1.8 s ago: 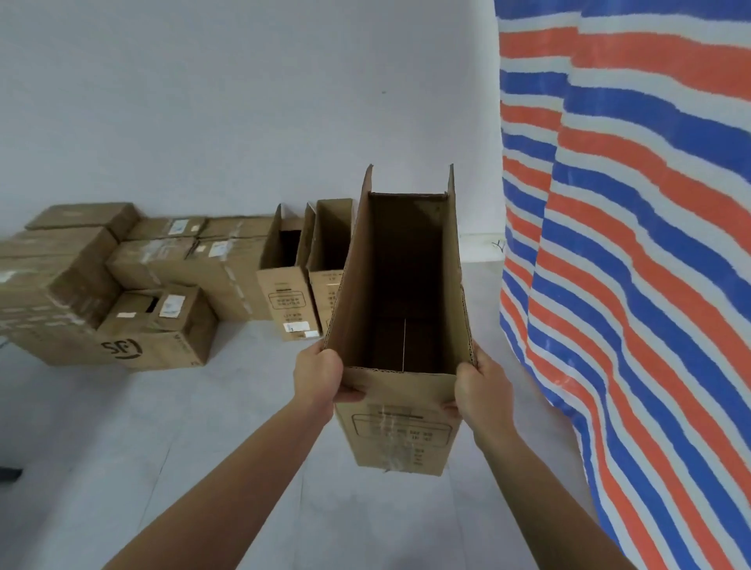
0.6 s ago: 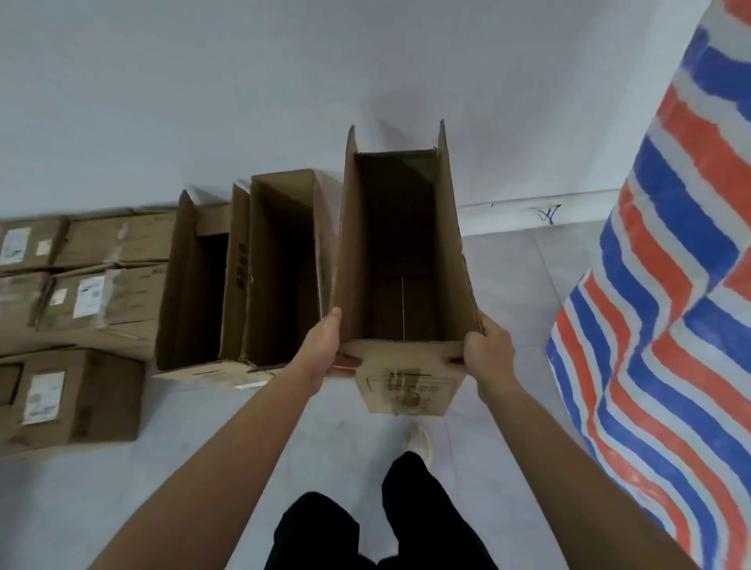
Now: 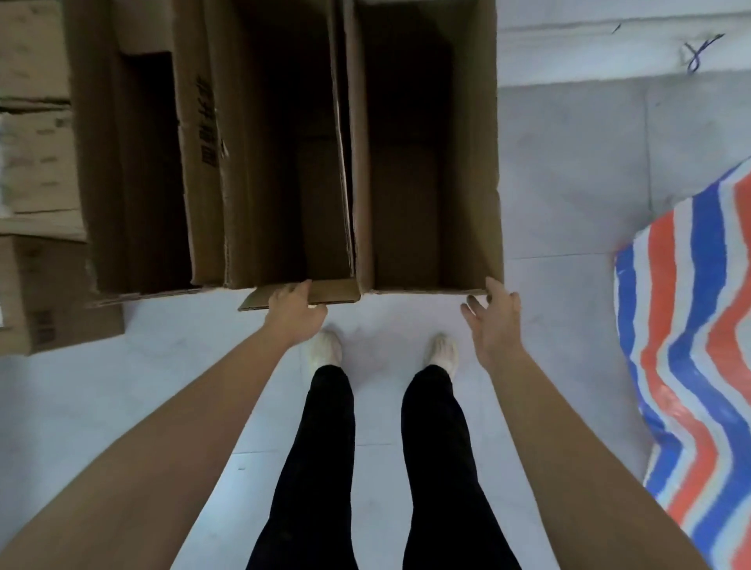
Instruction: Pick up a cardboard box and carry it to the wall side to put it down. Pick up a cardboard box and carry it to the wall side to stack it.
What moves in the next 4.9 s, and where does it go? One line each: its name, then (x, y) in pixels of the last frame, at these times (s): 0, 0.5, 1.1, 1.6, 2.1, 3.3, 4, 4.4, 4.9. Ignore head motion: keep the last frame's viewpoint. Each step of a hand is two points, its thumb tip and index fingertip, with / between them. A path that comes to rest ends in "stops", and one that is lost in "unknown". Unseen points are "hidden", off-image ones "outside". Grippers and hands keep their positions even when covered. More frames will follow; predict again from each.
tall open-top cardboard box: (425, 153) (431, 157) (417, 168) (417, 168) hidden hidden hidden hidden hidden
left hand: (321, 305)/(307, 281) (321, 286)/(316, 266) outside/(199, 64) unknown
right hand: (481, 287)/(496, 290) (408, 260)/(413, 261) outside/(588, 90) unknown

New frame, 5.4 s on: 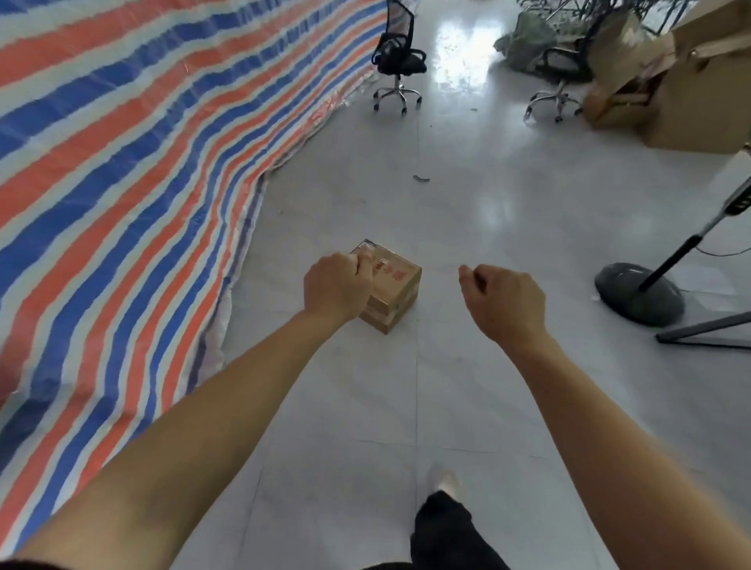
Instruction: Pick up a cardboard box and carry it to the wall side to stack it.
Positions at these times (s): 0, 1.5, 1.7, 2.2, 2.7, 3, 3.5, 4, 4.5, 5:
sealed liquor carton with red calligraphy: (385, 284) (385, 284) (375, 285) (364, 267) (280, 190) (138, 207) outside hidden hidden hidden
left hand: (363, 244)/(357, 284) (369, 284)/(374, 288) (375, 287)/(375, 302) (351, 261)/(345, 268) (286, 192)/(272, 202) (161, 222)/(134, 246) unknown
right hand: (468, 265)/(482, 299) (404, 273)/(416, 263) (400, 271)/(417, 262) (382, 251)/(394, 249) (328, 171)/(334, 159) (233, 185)/(229, 161) outside unknown

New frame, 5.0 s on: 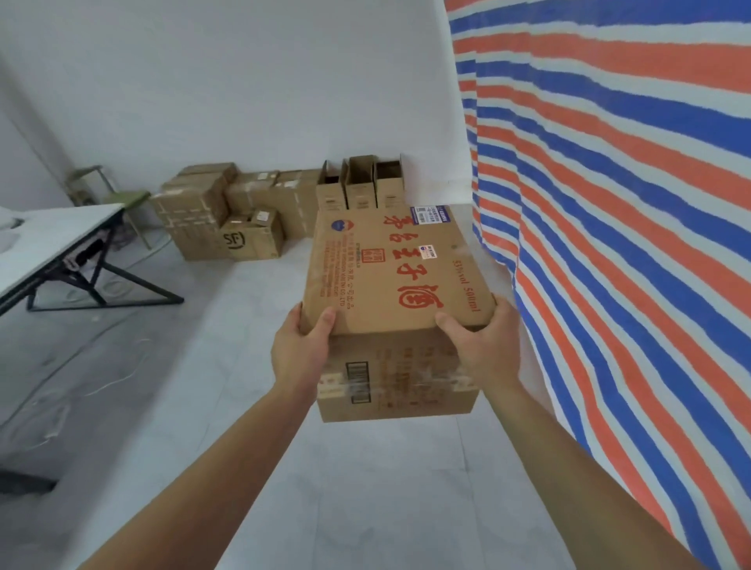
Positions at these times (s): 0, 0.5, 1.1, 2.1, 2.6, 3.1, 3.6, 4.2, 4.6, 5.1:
sealed liquor carton with red calligraphy: (395, 306) (299, 205) (298, 157) (270, 154) (282, 173) (290, 208) (292, 223) (290, 212) (284, 198) (284, 198)
left hand: (329, 306)/(317, 297) (261, 216)/(253, 217) (276, 151)/(271, 158) (253, 157)/(250, 161) (267, 177)/(267, 180) (276, 217)/(274, 220) (276, 229)/(275, 234) (275, 220)/(276, 221) (276, 149)/(274, 152) (272, 57)/(268, 65)
right hand: (435, 307)/(474, 288) (325, 205)/(348, 199) (317, 157)/(335, 162) (278, 147)/(291, 152) (289, 169)/(298, 173) (298, 214)/(304, 213) (300, 227)/(304, 231) (299, 219)/(307, 223) (298, 149)/(299, 152) (286, 61)/(290, 66)

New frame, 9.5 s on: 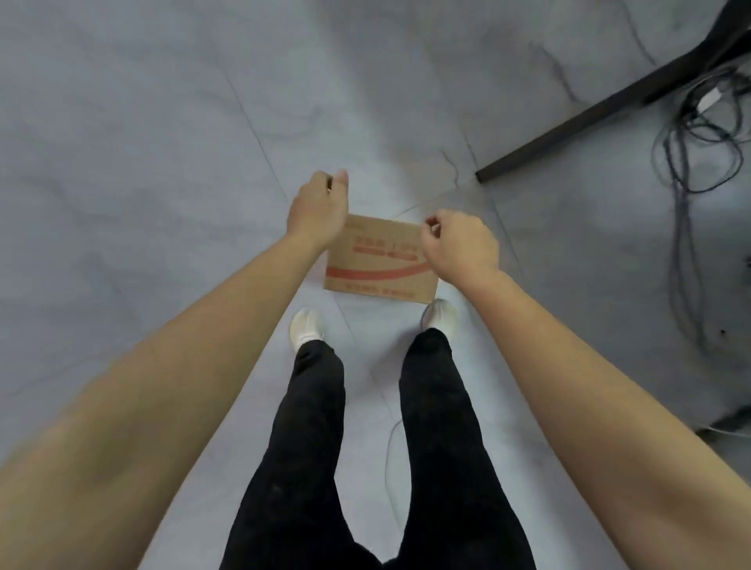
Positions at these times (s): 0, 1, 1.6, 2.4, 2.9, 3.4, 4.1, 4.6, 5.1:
small JDL cardboard box with red stripe: (381, 259) (363, 195) hidden hidden hidden hidden hidden hidden hidden
left hand: (339, 171)/(340, 197) (288, 193)/(284, 205) unknown
right hand: (428, 221)/(430, 225) (399, 217)/(441, 196) unknown

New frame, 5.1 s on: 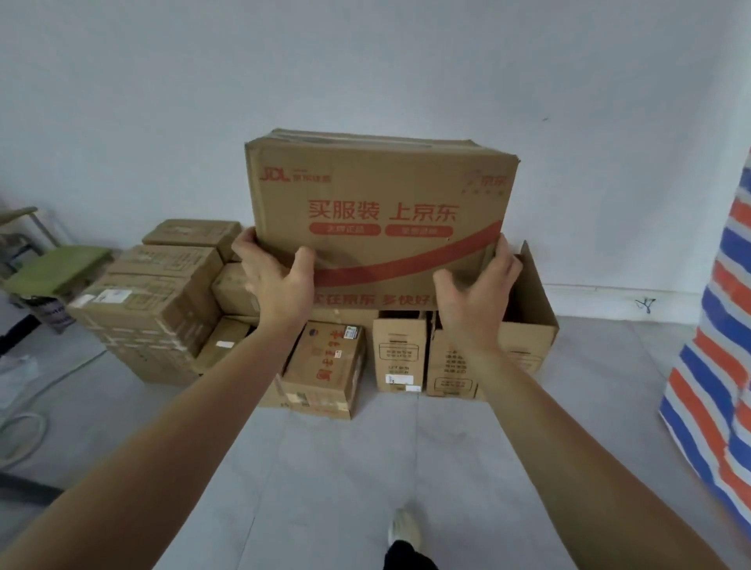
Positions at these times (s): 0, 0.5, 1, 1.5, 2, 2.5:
small JDL cardboard box with red stripe: (381, 223) (302, 189) (299, 244) (312, 270) (323, 302) (323, 307)
left hand: (306, 250)/(267, 232) (263, 194)/(236, 190) (271, 243)/(255, 245) (290, 264)/(277, 267) (306, 300)/(294, 296) (299, 306)/(297, 311)
right hand: (438, 268)/(490, 231) (338, 202)/(367, 186) (321, 245)/(347, 245) (328, 278)/(354, 275) (334, 318)/(350, 308) (332, 316)/(344, 312)

